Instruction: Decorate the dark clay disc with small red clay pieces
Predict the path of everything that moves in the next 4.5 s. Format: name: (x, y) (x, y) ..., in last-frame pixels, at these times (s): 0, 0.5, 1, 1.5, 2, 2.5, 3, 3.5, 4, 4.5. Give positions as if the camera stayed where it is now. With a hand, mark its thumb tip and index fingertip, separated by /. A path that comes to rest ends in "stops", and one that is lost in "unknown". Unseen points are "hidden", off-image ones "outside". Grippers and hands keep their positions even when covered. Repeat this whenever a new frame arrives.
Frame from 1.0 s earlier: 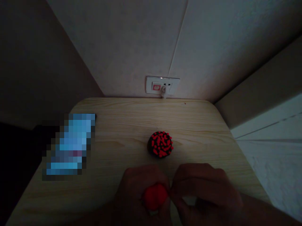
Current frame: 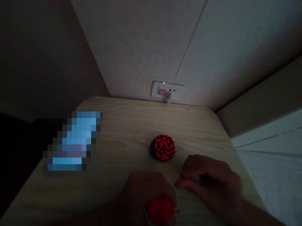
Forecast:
red clay lump: (160, 209) (159, 201) (160, 201) (161, 202) (161, 203) (161, 203) (161, 205) stops
small red clay piece: (186, 177) (180, 175) (184, 174) (189, 173) (185, 176) (182, 174) (180, 173) (179, 171) (179, 180) (180, 178)
left hand: (170, 213)/(175, 216) (166, 204)/(175, 203) (167, 205)/(175, 205) (167, 208)/(175, 207) (169, 208)/(175, 207) (167, 207)/(176, 206) (168, 208)/(176, 209) (167, 203)/(174, 206) (170, 201)/(176, 203) (179, 208)/(177, 207)
right hand: (176, 184)/(182, 182) (179, 177)/(175, 175) (185, 181)/(184, 187) (180, 174)/(186, 176) (179, 180)/(182, 183) (178, 178)/(177, 181) (177, 169)/(173, 166) (174, 174)/(174, 169) (174, 182)/(180, 183) (180, 167)/(173, 165)

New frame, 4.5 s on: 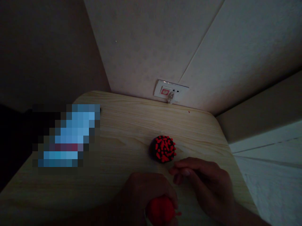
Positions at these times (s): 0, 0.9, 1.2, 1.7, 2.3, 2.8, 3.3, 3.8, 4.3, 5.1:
left hand: (179, 213)/(177, 212) (176, 209)/(176, 209) (173, 214)/(175, 214) (192, 216)/(188, 200) (182, 221)/(178, 219) (190, 204)/(187, 192) (175, 207)/(175, 207) outside/(174, 218) outside/(176, 218) (178, 212)/(175, 212)
right hand: (181, 170)/(174, 168) (175, 180)/(176, 183) (179, 172)/(172, 167) (174, 188)/(178, 183) (183, 172)/(175, 180) (174, 181)/(178, 170) (174, 187)/(178, 185) (174, 188)/(180, 187) (182, 180)/(176, 188) (175, 181)/(173, 178)

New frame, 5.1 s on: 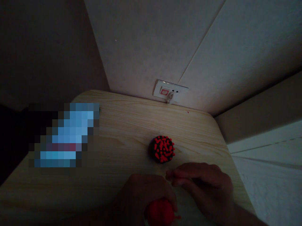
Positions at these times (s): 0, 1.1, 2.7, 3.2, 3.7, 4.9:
red clay lump: (159, 212) (161, 213) hidden (160, 213) hidden (152, 204)
small red clay piece: (180, 178) hidden (183, 186) (190, 188) hidden hidden
left hand: (176, 212)/(174, 212) (176, 225)/(175, 218) unknown
right hand: (173, 181)/(172, 178) (176, 180)/(176, 178) (175, 194)/(177, 185) (175, 199)/(188, 191) (193, 176)/(177, 183) (196, 154)/(189, 172)

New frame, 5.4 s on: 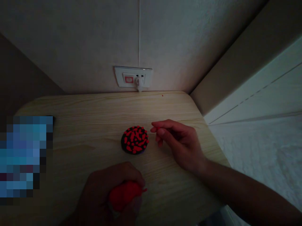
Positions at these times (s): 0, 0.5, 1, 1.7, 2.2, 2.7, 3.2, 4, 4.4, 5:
red clay lump: (125, 195) (128, 193) (129, 193) (130, 193) (132, 192) (135, 194) (137, 193) (136, 192) (138, 194) (141, 194)
small red clay piece: hidden hidden (163, 139) (154, 142) (140, 140) (127, 137) (130, 138) (131, 152) (131, 140) (122, 147)
left hand: (135, 190)/(143, 190) (136, 193)/(144, 189) (137, 194)/(144, 191) (135, 194)/(144, 191) (140, 195)/(146, 194) (140, 197)/(146, 196) (143, 198)/(146, 199) (142, 195)/(144, 196) (144, 195)/(146, 195) (146, 198)/(148, 195)
right hand: (157, 131)/(153, 126) (155, 135)/(154, 139) (152, 143)/(159, 154) (148, 150)/(156, 143) (151, 135)/(146, 138) (131, 140)/(127, 139) (135, 139)/(130, 139) (133, 156)/(127, 154) (135, 143)/(124, 139) (127, 149)/(121, 149)

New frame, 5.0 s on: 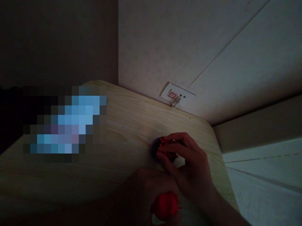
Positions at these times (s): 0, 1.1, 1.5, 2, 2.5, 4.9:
red clay lump: (166, 205) (166, 207) (166, 207) (167, 207) (167, 207) (156, 195)
left hand: (170, 212)/(174, 210) (174, 217)/(175, 212) (172, 208)/(175, 204) (173, 217)/(175, 212) (174, 218)/(177, 213) unknown
right hand: (161, 154)/(159, 152) (161, 153)/(158, 153) (161, 153)/(158, 154) (160, 154)/(158, 154) (160, 155)/(158, 155) outside/(168, 222)

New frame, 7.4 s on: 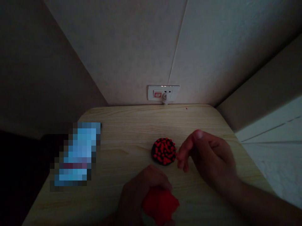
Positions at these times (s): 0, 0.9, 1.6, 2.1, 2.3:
red clay lump: (160, 205) (167, 208) (168, 209) (167, 206) (167, 206)
left hand: outside/(170, 194) outside/(176, 203) outside/(177, 204) (176, 211)/(176, 202) (176, 214)/(177, 202)
right hand: (192, 131)/(186, 153) (177, 143)/(184, 144) (177, 141)/(178, 138) (173, 144)/(175, 136) (173, 147)/(175, 141)

